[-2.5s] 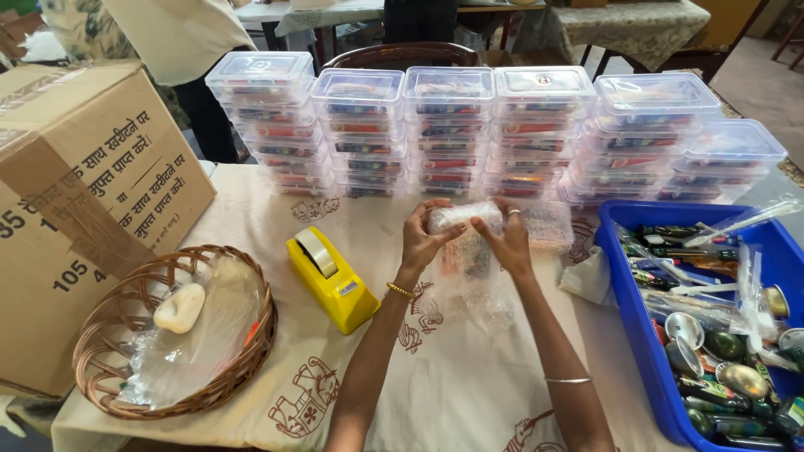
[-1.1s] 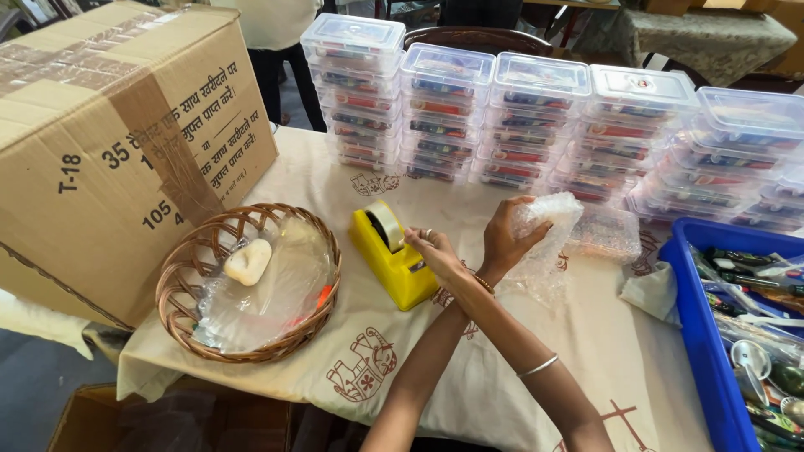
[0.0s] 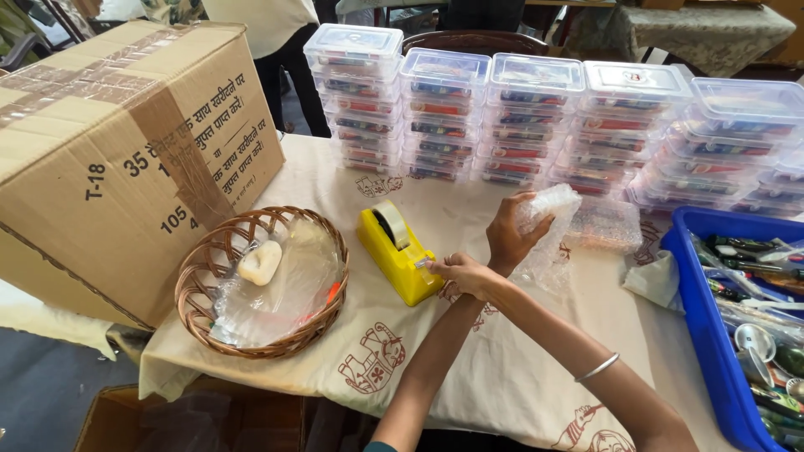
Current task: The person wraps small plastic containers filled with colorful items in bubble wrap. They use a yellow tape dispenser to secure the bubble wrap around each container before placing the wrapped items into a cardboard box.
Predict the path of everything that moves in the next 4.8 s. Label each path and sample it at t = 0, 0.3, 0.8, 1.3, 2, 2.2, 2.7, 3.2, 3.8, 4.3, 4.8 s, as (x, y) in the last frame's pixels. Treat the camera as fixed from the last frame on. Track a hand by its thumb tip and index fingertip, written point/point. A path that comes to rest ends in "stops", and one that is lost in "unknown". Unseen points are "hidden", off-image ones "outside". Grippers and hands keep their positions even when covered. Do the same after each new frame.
bubble-wrapped plastic container: (546, 231) (547, 231) (546, 229) (548, 229) (547, 230) (552, 228) (545, 214) (524, 223) (530, 226) (528, 228) (535, 230)
left hand: (552, 217)/(531, 194) (553, 217)/(531, 194) (553, 217)/(531, 194) (553, 216)/(532, 193) (551, 215)/(529, 193) (555, 218)/(534, 195) (539, 210)/(523, 188) (524, 208)/(504, 189) (533, 217)/(518, 192) (529, 229)/(517, 194) (535, 214)/(505, 201)
right hand: (429, 260)/(430, 274) (427, 268)/(435, 278) (429, 269)/(442, 274) (433, 269)/(444, 270) (435, 270)/(446, 268) (440, 283)/(448, 282) (500, 234)/(497, 234) (557, 208)/(553, 209) (542, 212)/(541, 217) (534, 217)/(563, 229) (529, 232)/(570, 193)

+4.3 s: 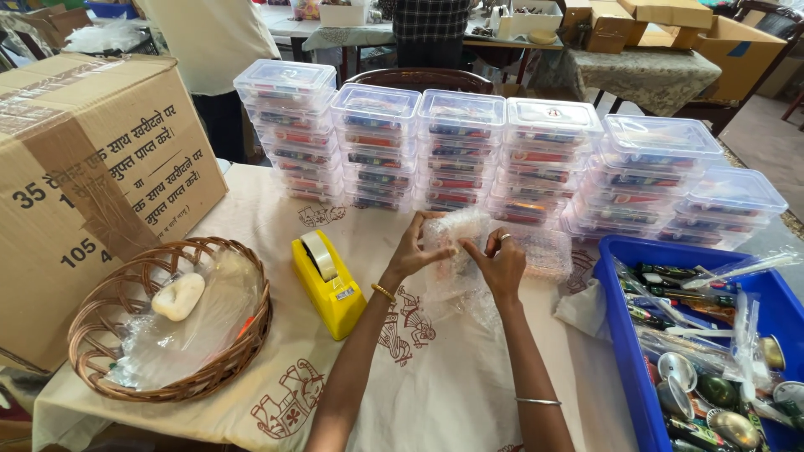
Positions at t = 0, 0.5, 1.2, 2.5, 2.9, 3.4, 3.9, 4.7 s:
bubble-wrapped plastic container: (456, 251) (463, 253) (462, 254) (465, 246) (472, 257) (473, 255) (468, 259) (461, 261)
left hand: (454, 252)/(443, 218) (460, 238)/(433, 226) (449, 273)/(446, 213) (459, 259)/(454, 235) (465, 260)/(458, 232) (485, 272)/(456, 212) (467, 252)/(461, 235) (464, 235)/(455, 229)
right hand: (462, 240)/(490, 250) (459, 255)/(494, 216) (467, 285)/(486, 240) (478, 255)/(486, 223) (477, 240)/(488, 229) (497, 229)/(503, 230) (485, 246)/(501, 224) (477, 243)/(482, 237)

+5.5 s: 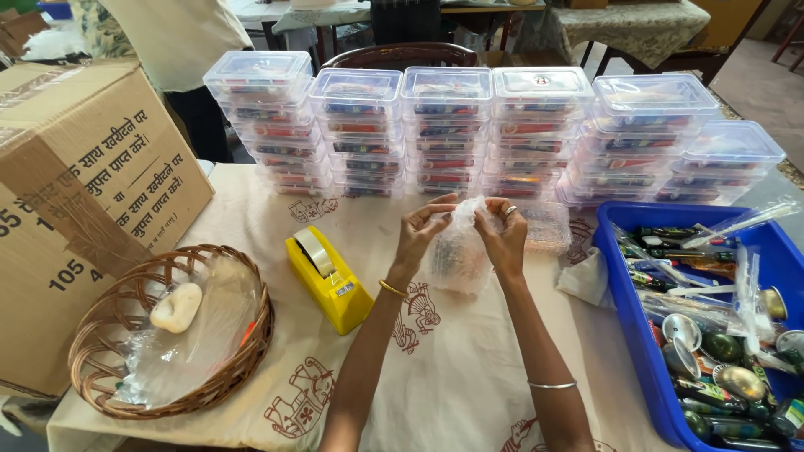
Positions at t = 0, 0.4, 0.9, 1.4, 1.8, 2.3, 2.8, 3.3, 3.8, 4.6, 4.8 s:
bubble-wrapped plastic container: (461, 247) (458, 243) (456, 246) (457, 243) (462, 242) (462, 238) (443, 238) (451, 252) (469, 246) (462, 243) (462, 244)
left hand: (447, 215)/(454, 204) (457, 218)/(442, 189) (458, 217)/(455, 206) (463, 234)/(453, 203) (458, 231)/(454, 202) (465, 225)/(453, 204) (433, 217)/(419, 205) (397, 242)/(396, 234) (384, 243)/(393, 233) (391, 247)/(390, 232) (398, 255)/(420, 228)
right hand: (472, 210)/(483, 205) (478, 208)/(476, 198) (462, 221)/(466, 206) (467, 223)/(467, 218) (468, 227)/(467, 223) (474, 235)/(479, 229) (484, 209)/(510, 205) (360, 258)/(364, 253) (374, 247)/(372, 262) (390, 253)/(416, 227) (392, 261)/(394, 264)

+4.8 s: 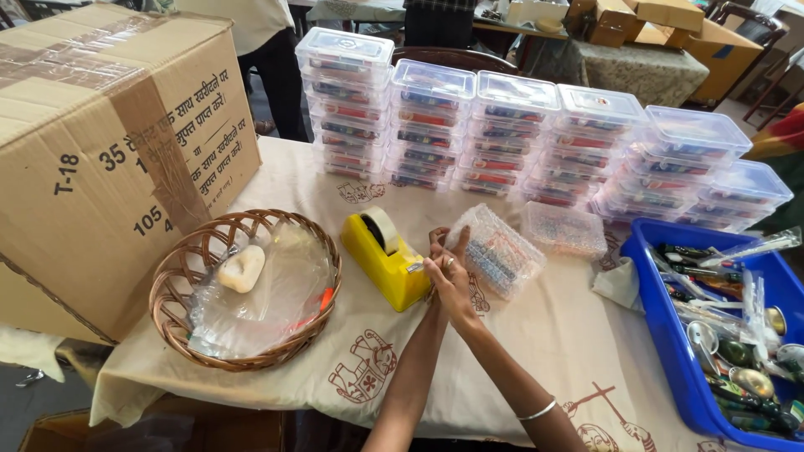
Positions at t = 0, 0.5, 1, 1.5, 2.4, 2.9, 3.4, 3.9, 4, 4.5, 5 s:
bubble-wrapped plastic container: (496, 251) (498, 253) (496, 259) (485, 257) (490, 258) (488, 259) (491, 266) (494, 250) (491, 240) (519, 210) (499, 205)
left hand: (430, 257)/(457, 231) (469, 233)/(449, 234) (468, 238)/(447, 236) (459, 238)/(442, 239) (461, 241)/(443, 236) (467, 249)/(445, 237) (469, 244)/(450, 224) (496, 234)/(485, 210) (492, 227)/(483, 206) (461, 203)/(445, 191) (467, 206)/(435, 184)
right hand: (429, 261)/(429, 265) (425, 280)/(431, 289) (425, 282)/(437, 287) (474, 264)/(470, 268) (471, 231)/(477, 243) (474, 239)/(504, 253) (486, 259)/(510, 229) (487, 259)/(514, 222) (489, 260)/(516, 223) (516, 235)/(535, 205) (533, 232)/(547, 203)

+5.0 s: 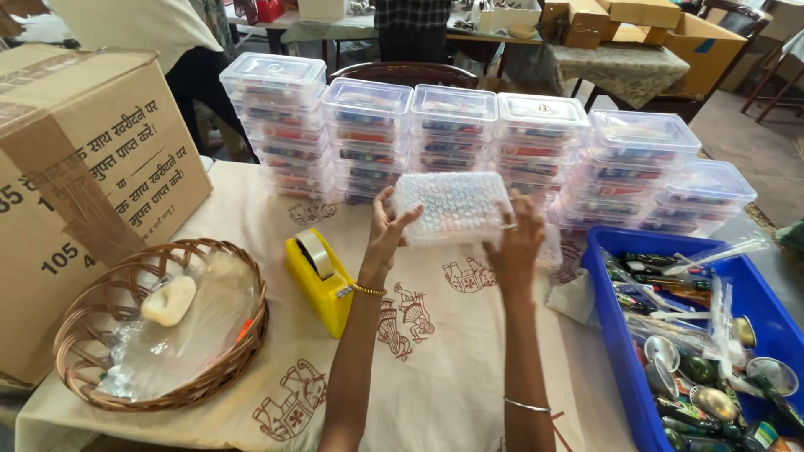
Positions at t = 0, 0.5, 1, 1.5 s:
bubble-wrapped plastic container: (452, 207) (495, 216) (522, 225) (517, 226)
left hand: (419, 209)/(393, 189) (469, 211)/(444, 200) (498, 216)/(478, 207) (491, 221)/(467, 210)
right hand: (487, 232)/(495, 202) (717, 282)/(777, 283) (749, 296)/(790, 293) (779, 313)/outside

